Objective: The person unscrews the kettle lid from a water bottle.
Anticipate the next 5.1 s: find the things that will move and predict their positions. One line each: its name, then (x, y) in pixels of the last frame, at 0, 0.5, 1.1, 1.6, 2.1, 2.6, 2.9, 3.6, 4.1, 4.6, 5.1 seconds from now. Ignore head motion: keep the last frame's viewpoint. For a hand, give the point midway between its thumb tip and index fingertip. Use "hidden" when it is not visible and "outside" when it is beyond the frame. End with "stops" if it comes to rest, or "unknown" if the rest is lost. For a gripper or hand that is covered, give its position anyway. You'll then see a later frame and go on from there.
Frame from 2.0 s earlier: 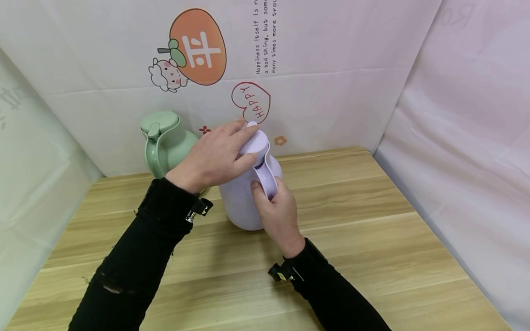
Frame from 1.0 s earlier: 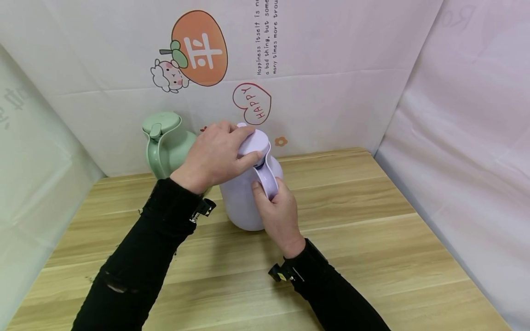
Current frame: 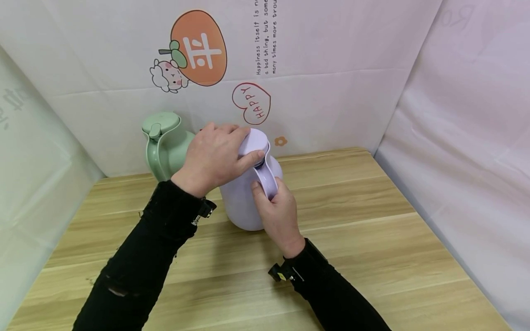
left hand: (260, 144) (258, 146) (257, 147) (251, 152) (251, 150) (257, 141) (257, 142) stops

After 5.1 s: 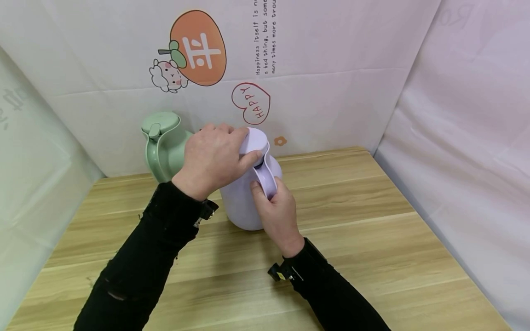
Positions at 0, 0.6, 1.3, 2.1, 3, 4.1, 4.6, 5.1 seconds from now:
purple kettle lid: (252, 141) (252, 141) (252, 140) (248, 134) (221, 124) (186, 162) (199, 169) (206, 170)
purple kettle: (249, 188) (250, 189) (250, 189) (250, 188) (249, 186) (247, 185) (251, 181) (258, 174)
left hand: (257, 146) (255, 148) (257, 143) (254, 131) (216, 112) (181, 157) (193, 166) (201, 170)
right hand: (262, 188) (262, 188) (262, 188) (262, 188) (262, 189) (263, 186) (269, 180) (278, 171)

